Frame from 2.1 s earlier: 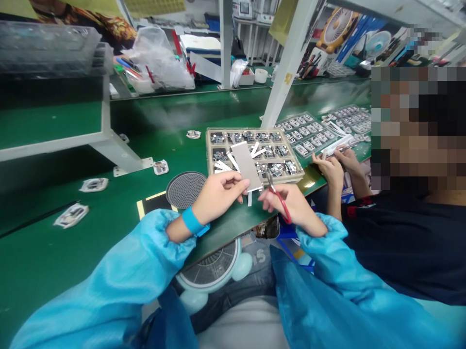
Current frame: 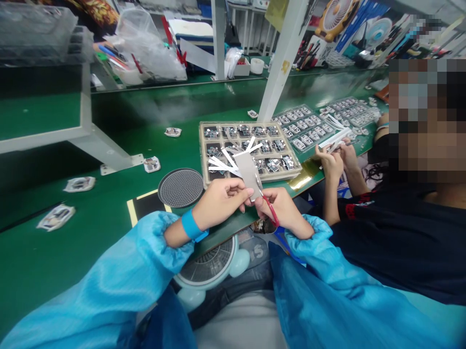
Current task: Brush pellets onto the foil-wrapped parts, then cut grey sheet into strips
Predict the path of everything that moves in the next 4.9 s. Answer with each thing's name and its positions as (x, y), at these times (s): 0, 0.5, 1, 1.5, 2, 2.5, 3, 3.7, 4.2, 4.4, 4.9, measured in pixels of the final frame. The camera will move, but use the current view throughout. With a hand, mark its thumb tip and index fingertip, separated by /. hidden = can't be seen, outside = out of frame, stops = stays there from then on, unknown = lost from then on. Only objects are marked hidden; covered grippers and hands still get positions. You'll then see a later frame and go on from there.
red-handled scissors: (266, 202) (265, 206) (265, 204) (265, 203) (264, 204) (264, 202) (264, 203) (266, 202) (264, 199) (263, 185) (261, 168)
grey sheet: (248, 174) (246, 179) (246, 178) (245, 180) (245, 181) (246, 186) (249, 189) (251, 194) (253, 197) (255, 188) (253, 177)
narrow grey strip: hidden hidden hidden hidden hidden hidden hidden hidden hidden (263, 197) (261, 185)
left hand: (259, 193)/(249, 201) (253, 185)/(246, 196) (254, 186)/(248, 192) (255, 190)/(253, 188) (252, 189)/(250, 192) (256, 197)/(251, 201) (251, 187)/(246, 197) (258, 192)/(248, 203) (253, 187)/(249, 201) (254, 175)/(249, 190) (251, 161)/(248, 172)
right hand: (251, 202)/(255, 212) (246, 210)/(255, 214) (247, 211)/(252, 211) (248, 211)/(249, 213) (249, 207)/(255, 218) (247, 214)/(254, 215) (249, 209)/(254, 213) (248, 208)/(259, 214) (246, 203)/(266, 211) (246, 186)/(257, 199) (246, 166)/(252, 183)

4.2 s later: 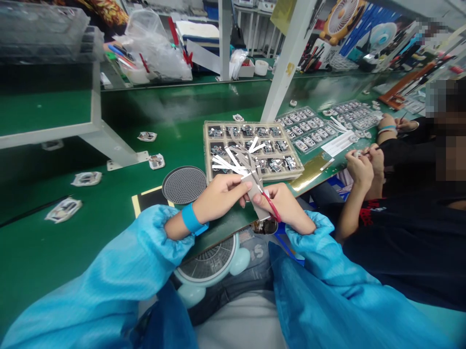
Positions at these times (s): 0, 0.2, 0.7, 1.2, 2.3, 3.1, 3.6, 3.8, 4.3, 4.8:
red-handled scissors: (267, 198) (266, 184) (264, 166) (266, 138) (277, 173) (278, 198) (277, 213) (279, 218) (281, 193) (286, 187)
grey sheet: (256, 195) (257, 186) (256, 176) (245, 160) (256, 188) (257, 208) (257, 222) (261, 228) (261, 206) (264, 192)
narrow grey strip: hidden (265, 195) (263, 183) (257, 149) hidden hidden hidden hidden hidden hidden
small foil-wrapped part: (147, 137) (147, 137) (147, 137) (147, 137) (147, 137) hidden hidden hidden (96, 195) (99, 193)
small foil-wrapped part: (52, 145) (52, 145) (52, 145) (52, 145) hidden hidden hidden hidden (17, 202) (26, 197)
left hand: (255, 185)/(251, 199) (257, 173)/(251, 188) (254, 160)/(251, 170) (241, 147)/(239, 157) (212, 172)/(211, 178) unknown
right hand: (248, 201)/(268, 210) (249, 184)/(259, 198) (250, 164)/(255, 182) (248, 137)/(257, 154) (256, 180)/(261, 179) (258, 202)/(264, 198) (258, 216)/(263, 217) (262, 221)/(266, 221) (260, 199)/(264, 201) (264, 185)/(267, 186)

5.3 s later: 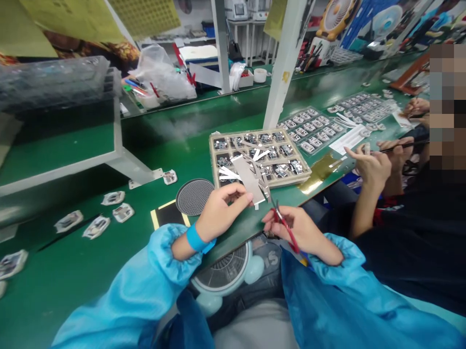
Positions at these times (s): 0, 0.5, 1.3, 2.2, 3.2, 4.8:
red-handled scissors: (280, 217) (269, 218) (272, 216) (271, 222) (304, 211) (278, 226)
grey sheet: (248, 179) (249, 182) (251, 182) (254, 198) (248, 190) (248, 190)
left hand: (254, 196)/(249, 203) (255, 197)/(251, 203) (257, 200)/(255, 207) (258, 202)/(252, 215) (254, 195)/(251, 206) (256, 197)/(250, 206)
right hand: (266, 228)/(265, 223) (258, 225)/(261, 231) (255, 224)/(267, 231) (254, 231)/(266, 233) (275, 218)/(284, 218) (265, 240)/(275, 239)

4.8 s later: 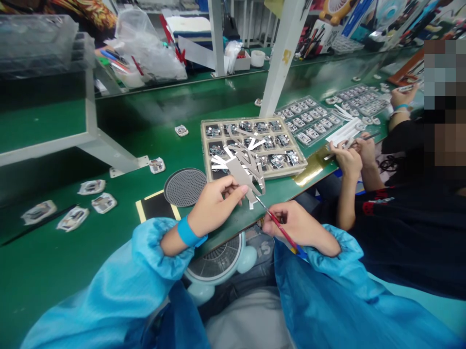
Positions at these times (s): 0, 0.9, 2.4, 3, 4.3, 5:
red-handled scissors: (272, 217) (268, 215) (267, 214) (268, 212) (269, 213) (271, 187)
grey sheet: (242, 180) (250, 190) (252, 196) (255, 198) (257, 202) (260, 183)
left hand: (251, 188)/(244, 197) (257, 197)/(249, 209) (254, 197)/(247, 210) (254, 195)/(248, 208) (256, 198)/(250, 212) (263, 174)/(255, 188)
right hand: (259, 231)/(269, 231) (252, 225)/(261, 224) (250, 225)/(256, 224) (252, 225)/(262, 224) (255, 221)/(261, 227) (252, 191)/(261, 201)

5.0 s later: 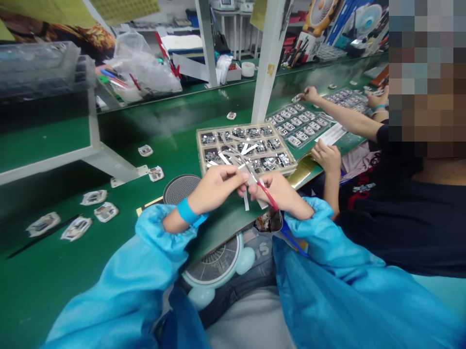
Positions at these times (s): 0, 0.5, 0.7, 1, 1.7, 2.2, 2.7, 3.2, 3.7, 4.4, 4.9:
red-handled scissors: (261, 187) (255, 158) (257, 141) (252, 138) (253, 163) (274, 179) (293, 169) (281, 164) (273, 204) (262, 202) (262, 202)
grey sheet: (251, 184) (244, 164) (239, 158) (234, 166) (230, 163) (249, 169) (264, 189) (265, 190) (250, 171) stops
narrow grey strip: (261, 198) (254, 174) (246, 146) (240, 142) hidden hidden hidden hidden hidden hidden hidden
left hand: (253, 176)/(247, 189) (244, 153)/(240, 161) (236, 150)/(233, 159) (230, 158)/(228, 171) (228, 158)/(227, 169) (257, 184)/(253, 185) (261, 195)/(258, 194) (265, 203)/(260, 209) (252, 180)/(250, 189) stops
right hand: (244, 191)/(254, 201) (240, 160)/(259, 171) (240, 144)/(257, 150) (241, 145)/(257, 129) (240, 172)/(241, 166) (255, 188)/(258, 183) (271, 174)/(274, 163) (264, 170)/(265, 162) (261, 213)/(256, 207) (250, 211)/(250, 212) (251, 212)/(251, 213)

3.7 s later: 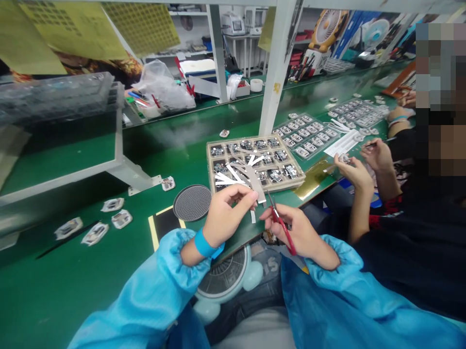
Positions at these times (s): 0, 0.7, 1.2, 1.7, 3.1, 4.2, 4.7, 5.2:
red-handled scissors: (280, 218) (268, 216) (268, 216) (269, 215) (271, 217) (272, 220) stops
grey sheet: (256, 184) (253, 182) (253, 182) (255, 184) (256, 193) (258, 200) (258, 204) (260, 208)
left hand: (258, 194)/(256, 202) (256, 194)/(255, 202) (257, 194)/(255, 202) (258, 197)/(258, 204) (261, 204)/(258, 214) stops
right hand: (267, 227)/(263, 221) (256, 226)/(256, 225) (256, 226)/(256, 226) (255, 228)/(258, 226) (259, 224)/(269, 234) (262, 229)/(269, 236) (258, 233)/(266, 234) (258, 235)/(267, 233)

